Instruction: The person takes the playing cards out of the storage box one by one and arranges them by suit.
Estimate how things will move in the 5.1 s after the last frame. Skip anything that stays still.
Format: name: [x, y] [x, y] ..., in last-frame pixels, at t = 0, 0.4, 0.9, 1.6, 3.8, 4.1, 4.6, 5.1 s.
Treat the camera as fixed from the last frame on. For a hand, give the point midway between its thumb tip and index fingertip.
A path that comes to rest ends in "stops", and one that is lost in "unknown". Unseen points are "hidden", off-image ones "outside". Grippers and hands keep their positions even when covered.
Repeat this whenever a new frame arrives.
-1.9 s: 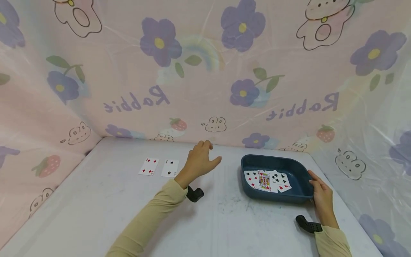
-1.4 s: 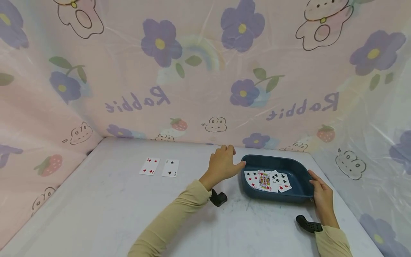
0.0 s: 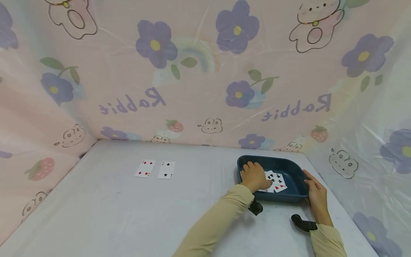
king of hearts playing card: [263, 183] hidden hidden [265, 181] hidden [269, 182] [270, 177] [269, 171]

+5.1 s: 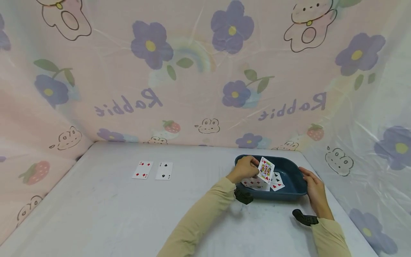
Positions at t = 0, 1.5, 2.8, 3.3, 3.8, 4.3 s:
king of hearts playing card: [266, 170] [234, 155] [197, 159] [186, 166] [184, 170] [185, 172]
left hand: [261, 170] [229, 158] [191, 164] [181, 170] [179, 174] [179, 174]

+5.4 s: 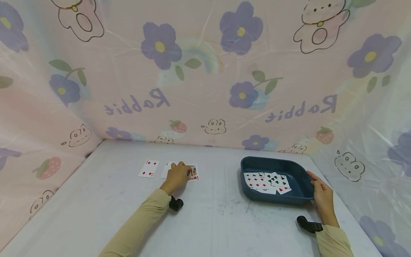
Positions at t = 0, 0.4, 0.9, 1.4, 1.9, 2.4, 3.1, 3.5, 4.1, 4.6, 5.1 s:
left hand: [192, 175] [191, 175] [195, 167] [207, 158] [224, 158] [244, 164] [265, 173] [268, 177] [270, 182] [266, 184] [264, 180]

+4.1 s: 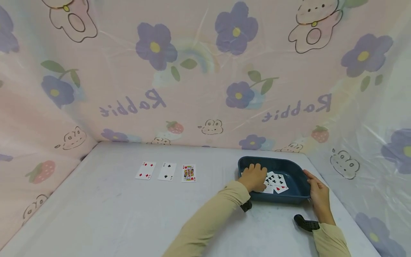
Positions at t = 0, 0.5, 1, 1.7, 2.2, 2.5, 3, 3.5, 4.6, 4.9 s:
six of diamonds playing card: [255, 182] [255, 182] [260, 183] [262, 184] [262, 183] [263, 183] [265, 181] [266, 176] [262, 169] [257, 169]
left hand: [267, 182] [264, 183] [261, 179] [260, 183] [264, 179] [265, 177] [267, 180] [267, 176] [259, 165] [254, 164]

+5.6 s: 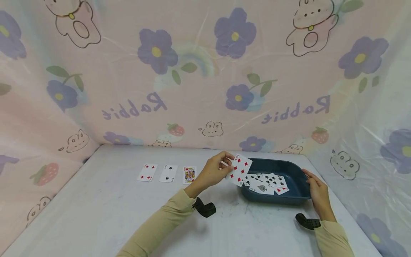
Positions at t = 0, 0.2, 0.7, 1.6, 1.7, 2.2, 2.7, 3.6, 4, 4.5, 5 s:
six of diamonds playing card: [240, 170] [232, 170] [212, 169] [177, 173] [172, 174] [150, 181] [139, 189] [137, 193] stops
left hand: [236, 165] [229, 165] [208, 165] [169, 171] [165, 172] [143, 179] [132, 187] [131, 193] [130, 193] [139, 179] [157, 171]

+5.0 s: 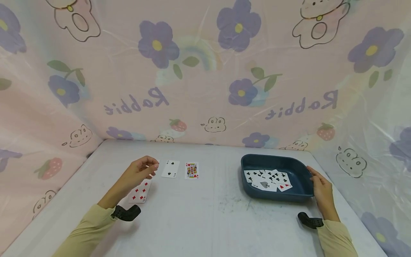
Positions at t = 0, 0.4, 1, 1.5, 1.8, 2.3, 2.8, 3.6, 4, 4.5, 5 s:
left hand: [159, 167] [174, 164] [201, 163] [223, 160] [238, 162] [256, 167] [267, 170] [271, 183] [268, 183] stops

